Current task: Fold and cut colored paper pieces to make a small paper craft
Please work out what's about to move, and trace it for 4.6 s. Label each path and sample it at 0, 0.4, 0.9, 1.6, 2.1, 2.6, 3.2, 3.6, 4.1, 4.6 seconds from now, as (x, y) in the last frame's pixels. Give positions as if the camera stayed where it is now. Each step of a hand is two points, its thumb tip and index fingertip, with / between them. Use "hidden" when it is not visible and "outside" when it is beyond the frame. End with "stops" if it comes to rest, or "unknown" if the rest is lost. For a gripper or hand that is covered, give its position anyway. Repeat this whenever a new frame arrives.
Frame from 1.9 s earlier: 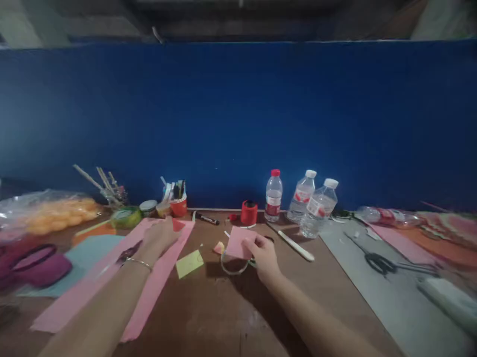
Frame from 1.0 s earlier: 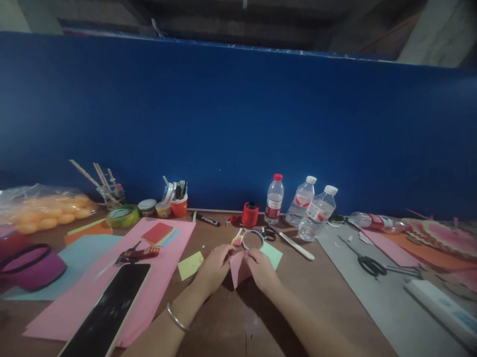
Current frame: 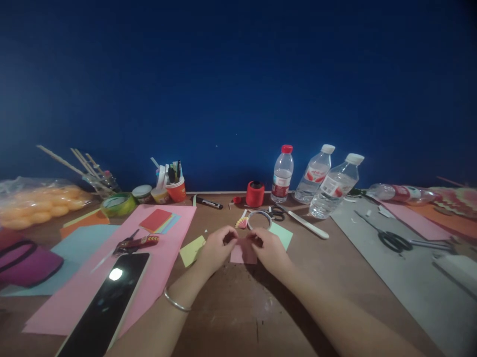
left hand: (234, 241)/(238, 240) (238, 239)/(240, 239) (239, 241)/(242, 240) (242, 237)/(243, 237) stops
right hand: (255, 243)/(247, 242) (252, 239)/(249, 238) (249, 243)/(243, 238) (249, 239)/(246, 237) (245, 240)/(245, 239) (246, 240)/(244, 237) (246, 240)/(245, 238) (246, 239)/(245, 240) stops

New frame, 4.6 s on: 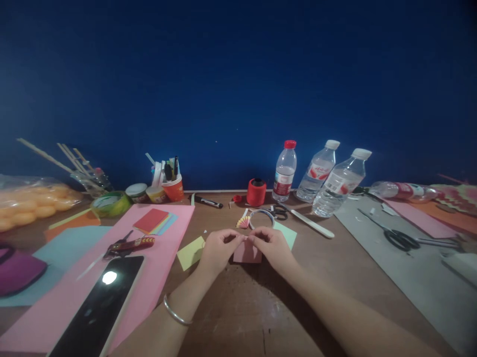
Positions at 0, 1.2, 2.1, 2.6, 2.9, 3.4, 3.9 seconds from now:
small pink paper square: (247, 252) (245, 240) stops
left hand: (243, 236)/(244, 242) (232, 226)/(239, 231) (246, 238)/(243, 232) (248, 241)/(248, 232) (246, 240)/(244, 233) stops
right hand: (252, 238)/(250, 242) (264, 241)/(254, 239) (249, 243)/(247, 238) (253, 234)/(252, 235) stops

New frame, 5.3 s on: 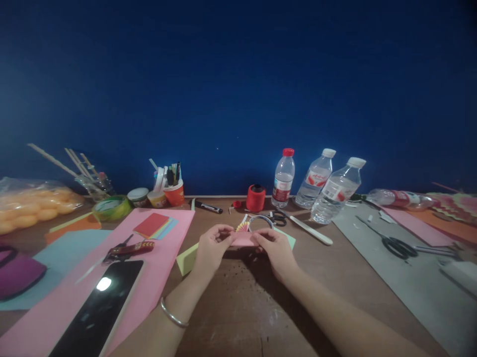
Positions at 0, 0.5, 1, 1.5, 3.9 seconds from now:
small pink paper square: (243, 239) (243, 238) (243, 239) (243, 238) (243, 252)
left hand: (235, 237)/(232, 230) (233, 234)/(229, 227) (233, 234)/(229, 227) (232, 234)/(228, 227) (239, 261)/(245, 261)

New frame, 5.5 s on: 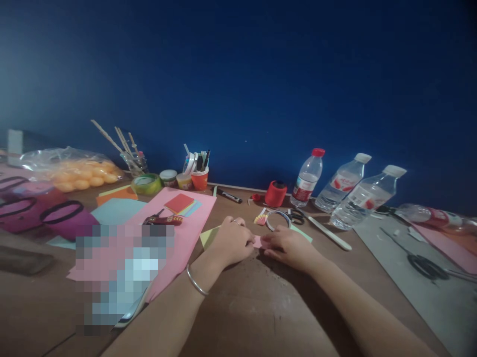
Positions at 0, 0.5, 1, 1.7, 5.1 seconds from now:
small pink paper square: (256, 242) (257, 241) (262, 241) (259, 237) (306, 322)
left hand: (251, 242)/(252, 244) (255, 242)/(258, 245) (254, 240)/(260, 243) (254, 234)/(254, 239) (287, 279)/(308, 268)
right hand: (266, 251)/(268, 252) (266, 252)/(266, 250) (274, 237)/(280, 245) (290, 243)/(285, 243) (339, 257)/(315, 242)

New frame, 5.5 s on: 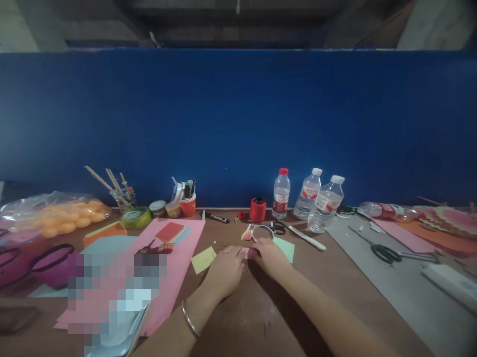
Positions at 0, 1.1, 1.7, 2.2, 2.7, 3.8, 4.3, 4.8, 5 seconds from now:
left hand: (244, 262)/(249, 255) (238, 255)/(241, 257) (235, 251)/(238, 255) (241, 248)/(241, 243) (246, 252)/(245, 250) stops
right hand: (255, 253)/(255, 257) (256, 250)/(256, 255) (257, 247)/(258, 252) (258, 246)/(258, 250) (250, 251)/(251, 255) (248, 249)/(249, 253) stops

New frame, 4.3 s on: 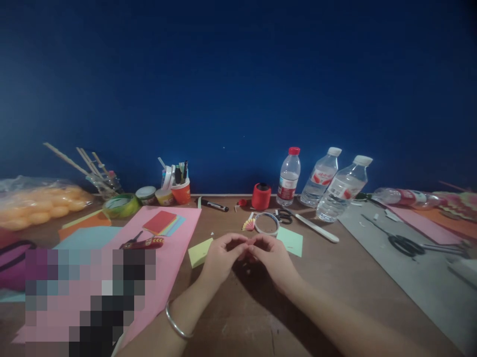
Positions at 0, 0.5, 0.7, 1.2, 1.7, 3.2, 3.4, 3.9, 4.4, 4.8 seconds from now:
small pink paper square: (250, 248) (250, 248) (250, 248) (251, 248) (251, 247) (248, 250) (244, 256) (246, 250) (250, 248) (249, 245)

